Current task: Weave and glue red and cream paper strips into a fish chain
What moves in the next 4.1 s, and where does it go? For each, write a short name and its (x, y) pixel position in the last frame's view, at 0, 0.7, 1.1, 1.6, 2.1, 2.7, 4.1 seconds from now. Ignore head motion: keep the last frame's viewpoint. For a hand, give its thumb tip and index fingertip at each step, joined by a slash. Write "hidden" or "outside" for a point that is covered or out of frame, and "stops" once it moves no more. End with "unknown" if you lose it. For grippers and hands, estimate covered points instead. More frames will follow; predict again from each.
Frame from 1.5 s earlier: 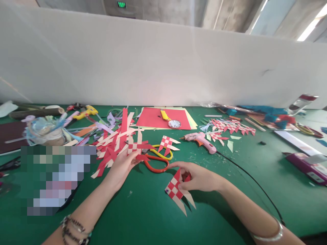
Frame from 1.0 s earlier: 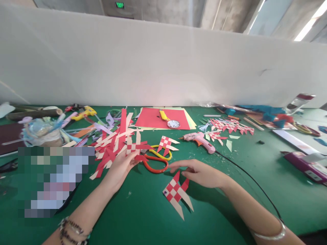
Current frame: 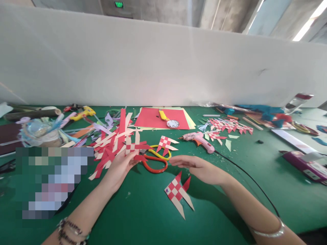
red and cream woven paper fish: (175, 191) (175, 191) (175, 191) (177, 180) (176, 176) (176, 180) (180, 153)
right hand: (194, 174)/(170, 162) (192, 173)/(170, 167) (184, 202)/(168, 170) (183, 185)/(174, 174) (181, 179)/(181, 177) (181, 178)/(179, 177) (185, 158)/(184, 147)

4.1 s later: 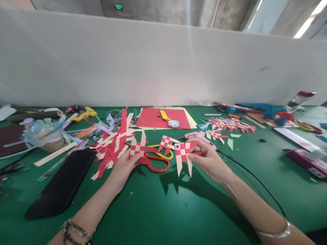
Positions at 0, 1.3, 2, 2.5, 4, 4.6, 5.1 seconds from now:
red and cream woven paper fish: (137, 149) (153, 164) (154, 166) (153, 166) (154, 170) stops
red and cream woven paper fish: (182, 152) (177, 161) (177, 163) (176, 163) (175, 167) (174, 169) (172, 170)
left hand: (144, 152)/(144, 151) (162, 168)/(159, 170) (163, 170)/(161, 170) (162, 167)/(159, 171) (163, 171)/(157, 178) (164, 172)/(156, 180) (167, 172)/(164, 177)
right hand: (187, 156)/(186, 146) (181, 157)/(180, 158) (180, 159)/(183, 161) (178, 159)/(181, 161) (173, 167)/(177, 169) (171, 171)/(179, 171) (170, 172)/(174, 173)

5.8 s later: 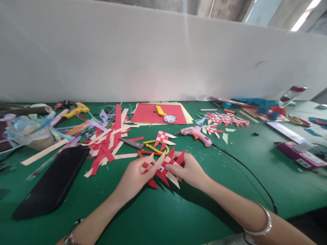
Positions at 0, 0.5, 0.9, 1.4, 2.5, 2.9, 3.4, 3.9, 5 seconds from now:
red and cream woven paper fish: (148, 167) (147, 167) (147, 167) (146, 167) (131, 156) (136, 158) (138, 159) (142, 163) (142, 165)
red and cream woven paper fish: (166, 166) (166, 165) (166, 165) (167, 164) (167, 171) (165, 173) stops
pink hot glue gun: (196, 133) (196, 133) (196, 133) (196, 133) (196, 133) (195, 132) (197, 119) (180, 134) (179, 136)
left hand: (159, 165)/(157, 172) (160, 166)/(159, 170) (161, 167)/(160, 171) (160, 164)/(160, 165) (140, 149)/(139, 151) (144, 149)/(143, 152) (147, 153)/(146, 165) (148, 160)/(147, 175) (146, 163)/(148, 177)
right hand: (166, 167)/(168, 167) (165, 165)/(171, 168) (165, 165)/(170, 167) (166, 164)/(167, 167) (166, 167)/(167, 162) (201, 138)/(203, 137) (200, 134)/(202, 129) (182, 150)/(188, 137) (183, 151)/(186, 139)

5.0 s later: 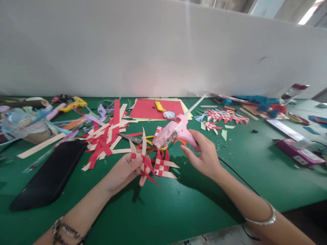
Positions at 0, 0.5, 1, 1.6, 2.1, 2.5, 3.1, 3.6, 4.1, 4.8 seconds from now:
red and cream woven paper fish: (139, 159) (139, 159) (139, 159) (140, 159) (141, 160) (141, 160) (136, 152) (134, 152) stops
left hand: (143, 157)/(144, 171) (143, 158)/(144, 173) (143, 158)/(142, 173) (145, 159)/(144, 172) (146, 160)/(144, 174) (146, 162)/(144, 175) (147, 152)/(145, 160) (144, 151)/(143, 159) (143, 151)/(143, 159) (143, 150)/(140, 157)
right hand: (181, 146)/(184, 134) (181, 146)/(185, 134) (183, 145)/(185, 134) (184, 143)/(187, 132) stops

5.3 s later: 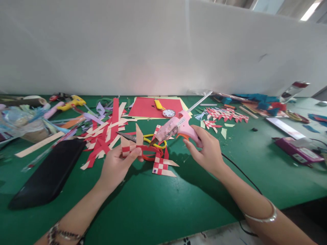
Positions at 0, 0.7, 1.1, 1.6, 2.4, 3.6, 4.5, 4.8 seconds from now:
red and cream woven paper fish: (130, 150) (127, 149) (127, 148) (125, 147) (126, 146) (137, 152) (142, 156) (142, 157)
red and cream woven paper fish: (161, 166) (161, 166) (161, 166) (161, 166) (161, 166) (175, 148) (168, 151) (167, 151)
pink hot glue gun: (178, 127) (180, 126) (180, 125) (181, 125) (195, 132) stops
left hand: (141, 148)/(139, 155) (138, 147)/(137, 157) (138, 146)/(137, 157) (136, 145)/(134, 156) (137, 145)/(135, 156) (147, 150)/(143, 158) (151, 157)/(148, 164) (152, 156)/(148, 165)
right hand: (185, 140)/(187, 130) (186, 139)/(188, 129) (187, 139)/(189, 129) (187, 138)/(190, 128) (178, 145)/(187, 151) (178, 143)/(178, 142) (173, 150)/(174, 151) (172, 150)/(171, 150)

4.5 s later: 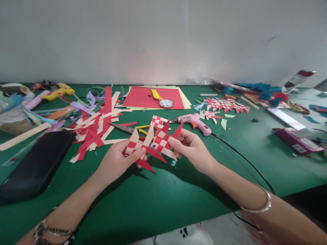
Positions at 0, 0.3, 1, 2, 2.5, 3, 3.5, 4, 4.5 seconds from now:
red and cream woven paper fish: (134, 148) (135, 149) (135, 149) (138, 152) (139, 152) (139, 153) (140, 153) (140, 153) (143, 150)
red and cream woven paper fish: (162, 142) (161, 142) (160, 143) (162, 149) (163, 149) (162, 150) (162, 151) (163, 151) (165, 146)
left hand: (145, 148)/(141, 157) (145, 148)/(142, 157) (145, 149)/(142, 158) (150, 154)/(144, 161) (149, 152)/(145, 161) (151, 153)/(146, 160) (152, 154)/(146, 160) (149, 150)/(148, 155) (134, 134)/(147, 143)
right hand: (169, 140)/(169, 142) (167, 141)/(167, 141) (167, 142)/(167, 142) (165, 148)/(169, 153) (166, 148)/(170, 153) (165, 150)/(167, 152) (162, 153)/(170, 156) (162, 153)/(170, 154) (165, 147)/(171, 150)

